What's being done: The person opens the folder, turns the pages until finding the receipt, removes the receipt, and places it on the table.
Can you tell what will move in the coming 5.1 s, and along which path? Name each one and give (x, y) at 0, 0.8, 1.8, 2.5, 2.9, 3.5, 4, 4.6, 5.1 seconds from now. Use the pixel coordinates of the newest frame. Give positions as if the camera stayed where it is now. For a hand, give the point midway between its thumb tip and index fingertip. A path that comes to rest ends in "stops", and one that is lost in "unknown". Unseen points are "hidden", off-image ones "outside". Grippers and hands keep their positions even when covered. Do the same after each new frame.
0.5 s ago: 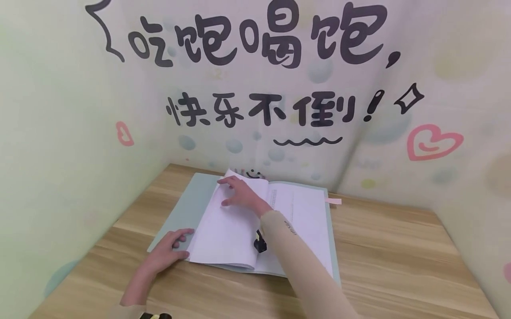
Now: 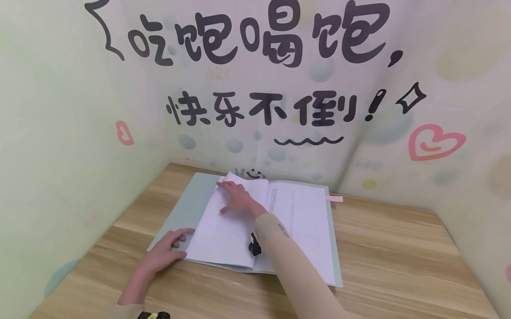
right hand: (218, 196) (217, 212) (215, 214) (218, 215) (220, 214) (246, 198) (283, 191) (319, 199) (319, 211)

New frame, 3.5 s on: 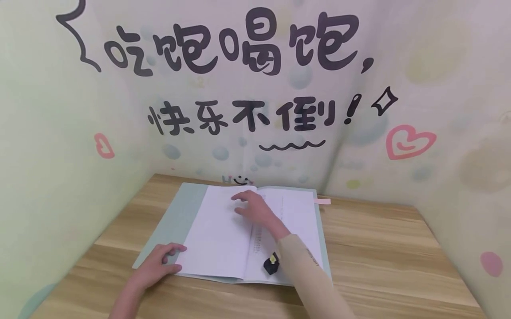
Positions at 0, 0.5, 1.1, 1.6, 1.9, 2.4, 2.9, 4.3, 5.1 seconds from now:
white page with a narrow printed table: (289, 227) (289, 227) (289, 227) (284, 238) (284, 239) (283, 238) (284, 238) (284, 236) (282, 230)
right hand: (233, 204) (269, 196) (305, 202) (306, 213) (307, 216) (306, 216) (306, 215) (309, 207) (299, 186)

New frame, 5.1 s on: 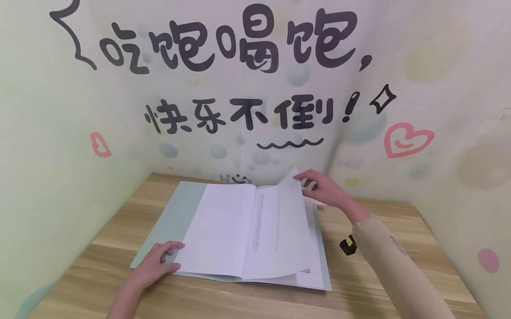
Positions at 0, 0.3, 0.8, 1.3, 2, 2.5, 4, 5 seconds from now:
white page with a narrow printed table: (279, 229) (272, 228) (256, 229) (229, 225) (216, 228) (212, 230) (214, 232) (218, 229)
right hand: (297, 185) (284, 177) (257, 172) (226, 174) (209, 188) (207, 199) (204, 220) (231, 197)

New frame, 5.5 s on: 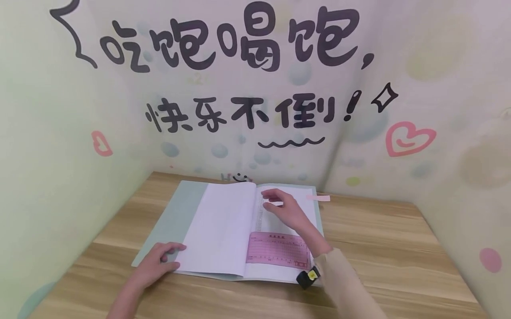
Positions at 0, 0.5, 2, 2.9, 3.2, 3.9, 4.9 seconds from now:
right hand: (262, 199) (286, 208) (303, 251) (302, 257) (301, 256) (304, 250) (304, 249)

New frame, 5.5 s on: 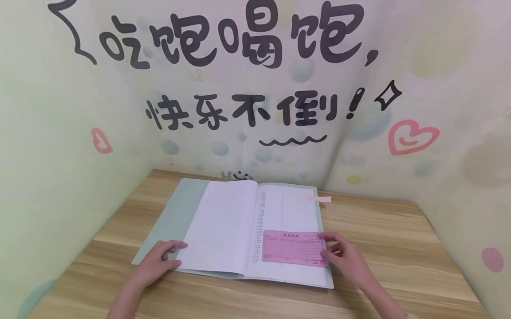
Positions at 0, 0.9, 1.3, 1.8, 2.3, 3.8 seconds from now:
pink paper receipt: (294, 247) (336, 239) (352, 241) (357, 239) stops
right hand: (319, 244) (362, 233) (376, 235) (378, 235) (376, 238) (377, 242)

